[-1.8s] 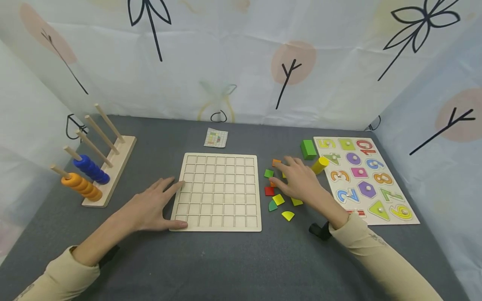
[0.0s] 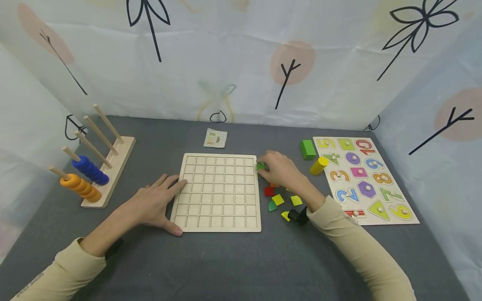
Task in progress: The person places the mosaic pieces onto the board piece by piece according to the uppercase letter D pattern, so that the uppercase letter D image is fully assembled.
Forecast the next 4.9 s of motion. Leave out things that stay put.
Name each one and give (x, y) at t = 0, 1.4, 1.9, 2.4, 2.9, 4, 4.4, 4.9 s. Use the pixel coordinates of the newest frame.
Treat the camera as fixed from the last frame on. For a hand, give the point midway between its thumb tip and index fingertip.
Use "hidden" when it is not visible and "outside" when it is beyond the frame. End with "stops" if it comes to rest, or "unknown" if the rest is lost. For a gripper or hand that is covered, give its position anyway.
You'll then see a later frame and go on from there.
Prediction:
green square mosaic tile: (261, 166) (202, 167) stops
right hand: (256, 169) (197, 168) (194, 168) (194, 169) (195, 173) (226, 177) (246, 180) (270, 181)

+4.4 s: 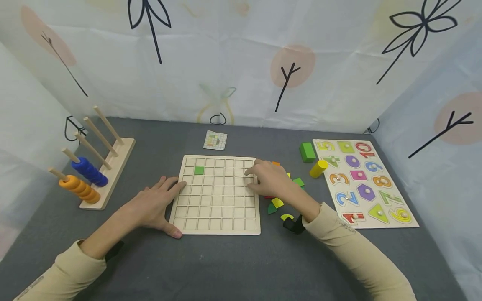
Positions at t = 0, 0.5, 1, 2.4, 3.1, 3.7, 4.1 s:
green square mosaic tile: (298, 182) (298, 182) (298, 182) (296, 180) (296, 180) (287, 178) (276, 176)
right hand: (245, 182) (269, 183) (290, 185) (293, 181) (293, 182) (284, 180) (275, 178)

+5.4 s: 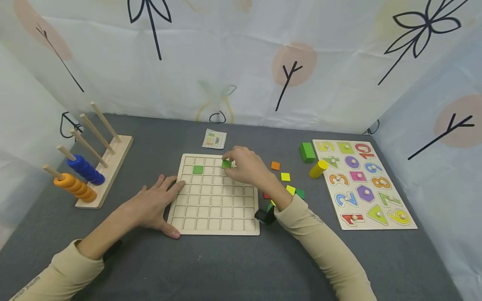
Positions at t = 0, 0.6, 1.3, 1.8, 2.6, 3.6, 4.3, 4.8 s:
green square mosaic tile: (227, 164) (213, 167) (208, 169) stops
right hand: (223, 165) (209, 168) (204, 170) (203, 171) (211, 170) (256, 174) (278, 178) (280, 179)

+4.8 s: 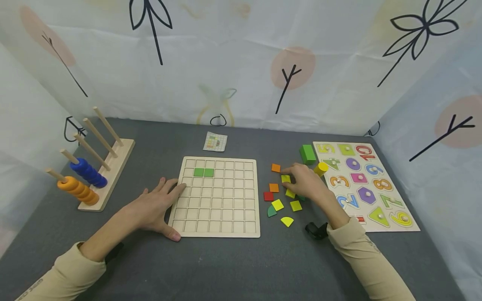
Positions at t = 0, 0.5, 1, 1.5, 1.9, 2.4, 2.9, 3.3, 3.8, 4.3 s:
yellow square mosaic tile: (285, 179) (285, 179) (285, 179) (278, 177) (269, 174) (252, 170) (231, 170) (221, 172) stops
right hand: (281, 181) (281, 181) (280, 182) (274, 179) (264, 177) (247, 173) (225, 173) (216, 173) stops

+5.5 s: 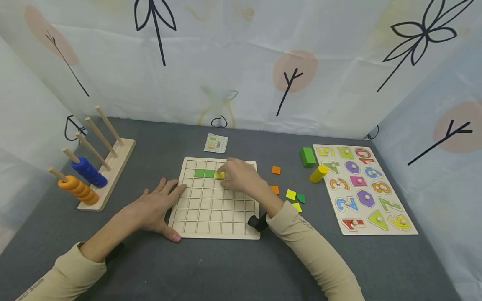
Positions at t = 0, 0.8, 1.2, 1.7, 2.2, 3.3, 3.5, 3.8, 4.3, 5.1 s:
dark green quarter-circle mosaic tile: (271, 213) (271, 213) (271, 213) (271, 213) (268, 213) (268, 213) (268, 212) (266, 209) (264, 205) (252, 196)
right hand: (219, 179) (257, 187) (269, 200) (272, 216) (269, 216) (262, 215) (262, 215) (261, 212) (261, 210) (248, 198)

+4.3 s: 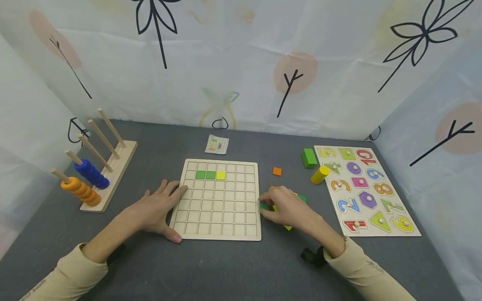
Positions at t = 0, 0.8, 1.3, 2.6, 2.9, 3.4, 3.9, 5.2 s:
dark green quarter-circle mosaic tile: (265, 207) (253, 197) (248, 192) (231, 181) (231, 182) stops
right hand: (262, 212) (248, 199) (244, 193) (226, 182) (225, 183) (224, 185) (224, 187) (251, 191)

